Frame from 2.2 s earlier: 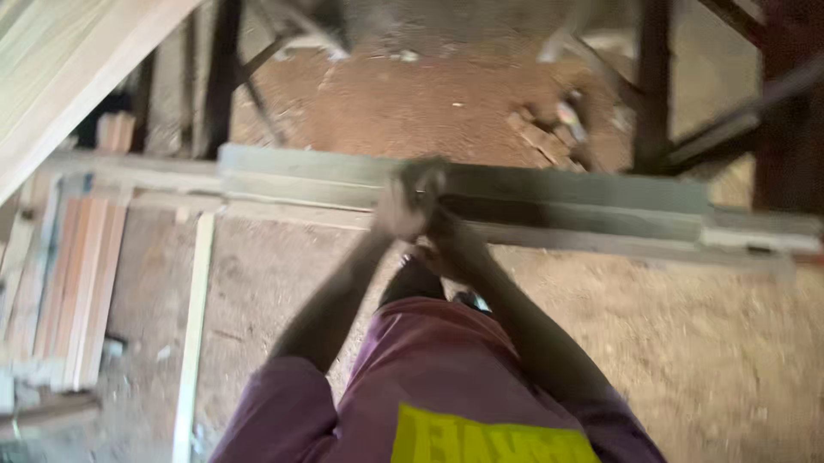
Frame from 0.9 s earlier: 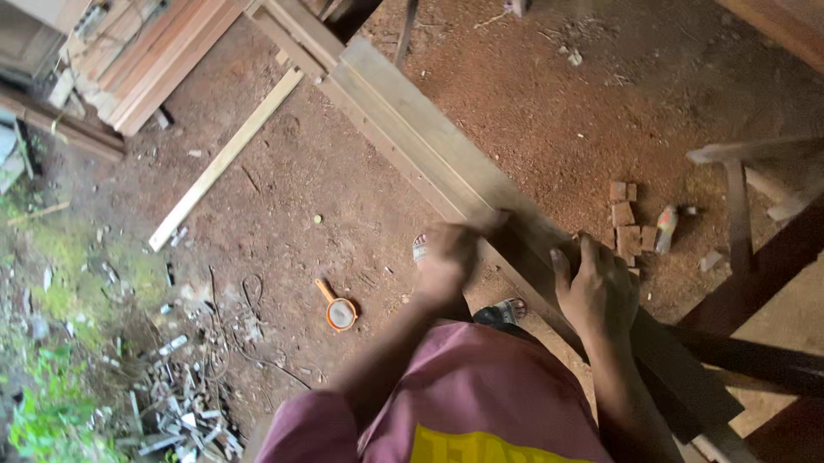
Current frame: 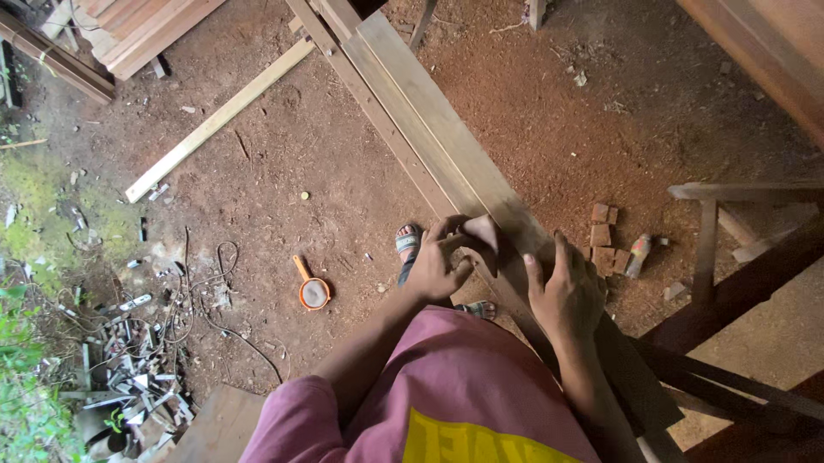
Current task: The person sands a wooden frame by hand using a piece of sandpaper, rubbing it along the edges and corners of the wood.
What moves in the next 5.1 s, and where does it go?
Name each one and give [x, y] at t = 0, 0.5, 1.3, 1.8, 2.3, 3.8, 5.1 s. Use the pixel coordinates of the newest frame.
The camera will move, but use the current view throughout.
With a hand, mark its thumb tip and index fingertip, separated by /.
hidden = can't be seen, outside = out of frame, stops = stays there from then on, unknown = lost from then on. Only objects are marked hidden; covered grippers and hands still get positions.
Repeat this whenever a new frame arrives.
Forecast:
piece of sandpaper: [482, 235] [460, 210] [439, 177] [443, 179] [457, 194] [399, 120] [456, 196]
grooved wooden frame plank: [505, 231] [512, 234] [505, 231] [514, 228] [519, 223] [513, 219] [483, 191]
left hand: [469, 260]/[474, 245] [467, 232]/[479, 221] [463, 251]/[469, 197] [445, 239]/[467, 199] [453, 232]/[468, 204] [410, 155]/[425, 135] [422, 200]/[440, 201]
right hand: [528, 257]/[561, 232] [527, 259]/[563, 231] [532, 255]/[561, 234] [543, 256]/[562, 240] [547, 257]/[566, 244] [550, 259]/[572, 245] [495, 180]/[514, 175]

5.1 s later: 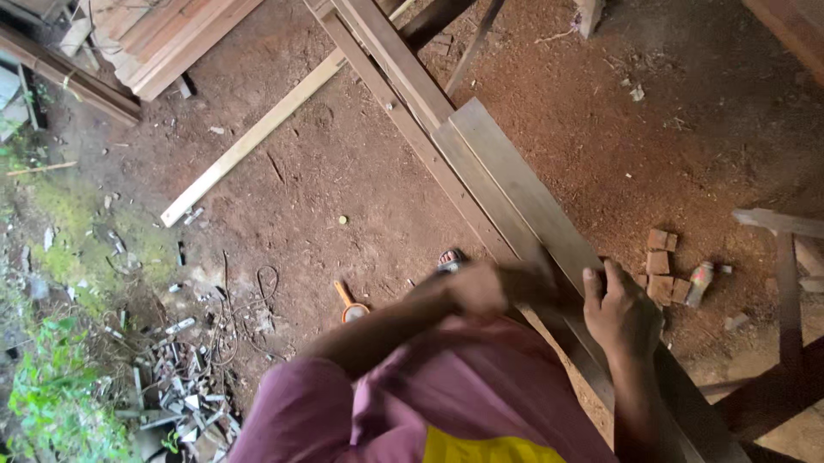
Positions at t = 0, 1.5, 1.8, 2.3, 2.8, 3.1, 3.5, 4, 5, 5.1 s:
piece of sandpaper: [543, 283] [438, 121] [427, 113] [429, 132] [448, 152] [426, 114] [448, 126] [441, 117] [452, 163] [511, 230]
grooved wooden frame plank: [586, 296] [563, 270] [562, 271] [566, 262] [566, 265] [572, 265] [576, 266] [573, 267] [567, 275] [567, 277]
left hand: [505, 286]/[523, 285] [437, 156]/[452, 138] [427, 151]/[439, 132] [438, 160]/[444, 141] [449, 190]/[462, 164] [436, 156]/[452, 133] [445, 144]/[470, 137] [451, 155]/[466, 139] [460, 181]/[475, 160] [505, 246]/[527, 231]
right hand: [591, 272]/[609, 261] [552, 282]/[598, 264] [556, 284]/[600, 265] [557, 275]/[602, 259] [566, 270]/[604, 256] [565, 273]/[605, 256] [557, 281]/[608, 255] [557, 282]/[605, 255] [577, 267]/[598, 257] [577, 270]/[597, 269]

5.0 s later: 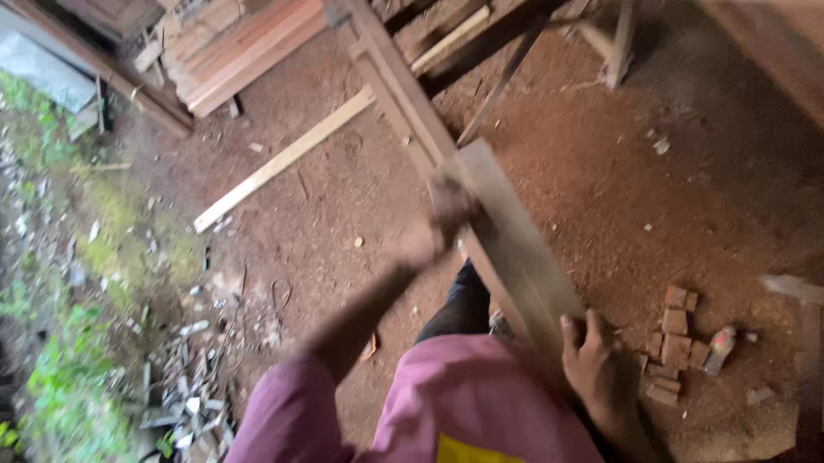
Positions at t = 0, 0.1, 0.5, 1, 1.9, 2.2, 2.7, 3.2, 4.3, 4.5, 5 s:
piece of sandpaper: [452, 202] [503, 273] [468, 213] [475, 230] [444, 183] [468, 238] [505, 266] [550, 278] [532, 320] [589, 408] [557, 373]
grooved wooden frame plank: [559, 324] [559, 326] [558, 326] [559, 327] [564, 340] [566, 334] [555, 330] [571, 338] [574, 415] [570, 408] [570, 418]
left hand: [458, 220]/[474, 201] [495, 288]/[518, 275] [462, 260]/[478, 238] [477, 266]/[494, 255] [447, 206]/[460, 192] [470, 256]/[478, 239] [509, 261]/[526, 242] [555, 330]/[577, 313] [490, 273]/[500, 248] [495, 280]/[512, 255] [499, 328]/[522, 297]
right hand: [567, 317]/[592, 309] [569, 320]/[591, 321] [566, 320]/[590, 320] [573, 320]/[591, 322] [561, 325]/[590, 332] [560, 326]/[594, 324] [577, 324]/[580, 315] [579, 320]/[603, 284] [485, 299]/[541, 291] [549, 380]/[616, 399] [490, 353]/[571, 365]

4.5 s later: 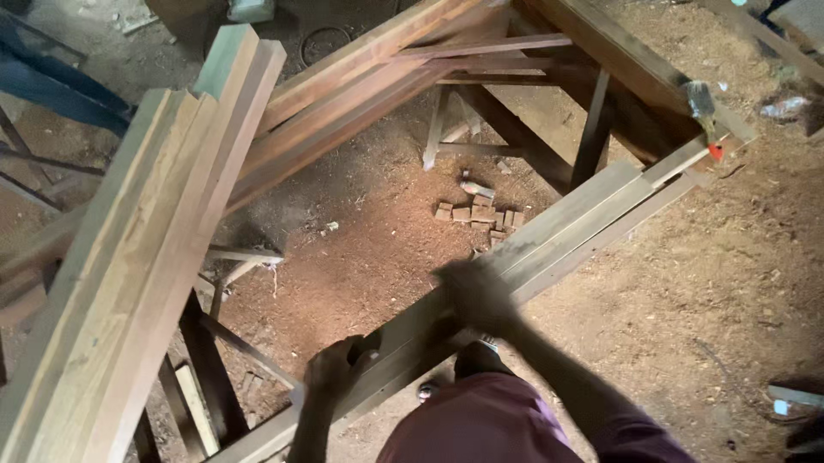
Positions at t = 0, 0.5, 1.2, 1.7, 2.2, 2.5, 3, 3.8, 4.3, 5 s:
piece of sandpaper: [461, 279] [440, 301] [436, 312] [425, 309] [529, 261] [517, 284] [578, 246] [588, 225] [633, 192] [645, 187]
grooved wooden frame plank: [474, 291] [476, 291] [492, 303] [489, 305] [483, 304] [487, 304] [491, 305] [498, 302] [502, 291] [504, 285]
left hand: [377, 352]/[360, 338] [414, 347]/[392, 329] [404, 371]/[383, 354] [403, 362]/[384, 346] [415, 363]/[387, 340] [417, 369]/[386, 346] [411, 373]/[385, 353] [461, 338]/[447, 297] [499, 304]/[504, 272] [537, 284]/[529, 250]
right hand: [448, 306]/[450, 262] [435, 354]/[431, 292] [425, 334]/[420, 296] [406, 346]/[394, 311] [507, 290]/[508, 261] [516, 292]/[506, 269] [548, 280]/[530, 262] [542, 278]/[554, 225] [597, 236]/[595, 207] [610, 229]/[630, 185]

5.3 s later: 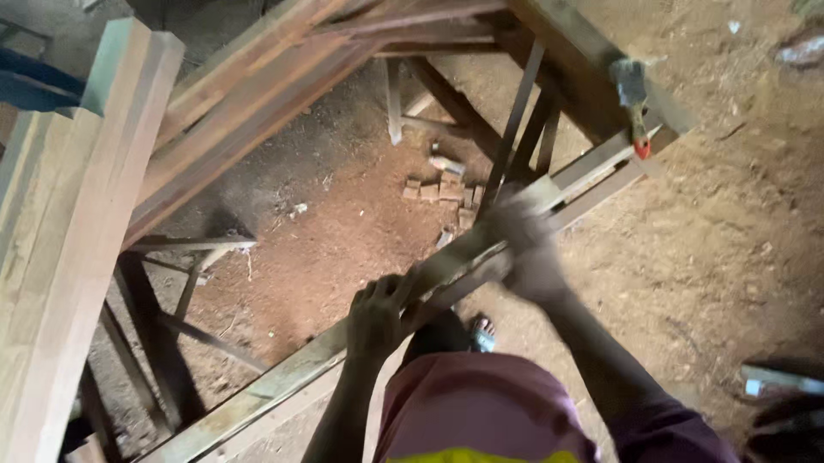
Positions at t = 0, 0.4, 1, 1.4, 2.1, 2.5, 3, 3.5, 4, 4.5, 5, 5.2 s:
piece of sandpaper: [515, 208] [473, 244] [481, 253] [492, 228] [520, 193] [525, 190] [476, 218] [453, 242] [550, 192] [546, 195] [520, 203] [440, 272]
grooved wooden frame plank: [384, 305] [383, 304] [384, 304] [387, 306] [378, 317] [370, 317] [367, 314] [367, 314] stops
right hand: [476, 263]/[487, 210] [507, 245]/[511, 187] [510, 255]/[498, 229] [518, 230]/[506, 206] [513, 236]/[513, 221] [518, 220]/[524, 213] [488, 276]/[480, 245] [463, 285]/[447, 256] [530, 226]/[520, 205] [528, 221]/[525, 195] [527, 226]/[499, 203] [482, 262]/[472, 235]

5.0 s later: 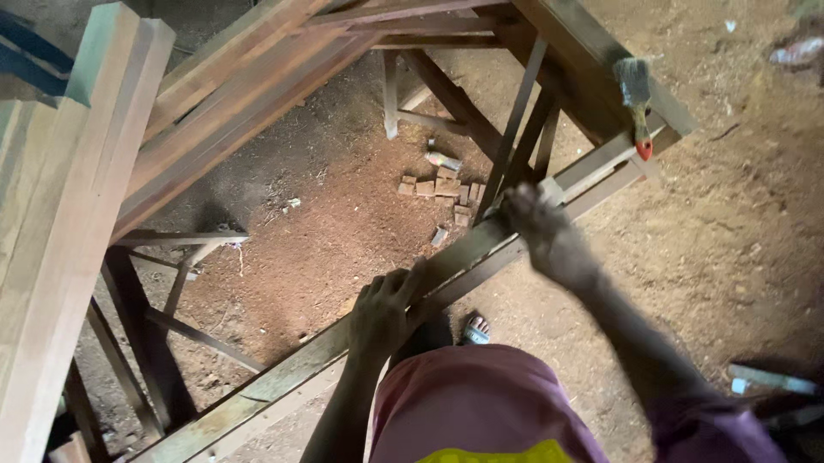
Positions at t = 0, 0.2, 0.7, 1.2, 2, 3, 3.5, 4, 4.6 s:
piece of sandpaper: [521, 205] [439, 273] [510, 224] [508, 212] [449, 255] [465, 242] [438, 255] [437, 253] [410, 275]
grooved wooden frame plank: [367, 322] [369, 321] [371, 322] [371, 318] [367, 320] [368, 310] [367, 304] [370, 306] [363, 309]
left hand: [431, 302]/[420, 258] [428, 302]/[406, 251] [432, 304]/[407, 252] [434, 296]/[410, 250] [423, 290]/[412, 244] [428, 291]/[404, 244] [395, 298]/[371, 246] [331, 349]/[308, 313] [297, 377]/[272, 343]
right hand: [528, 228]/[500, 205] [481, 264]/[471, 236] [513, 248]/[483, 221] [528, 245]/[489, 217] [490, 265]/[455, 246] [499, 242]/[477, 220] [471, 249]/[449, 235] [446, 266]/[429, 244] [409, 304]/[396, 278]

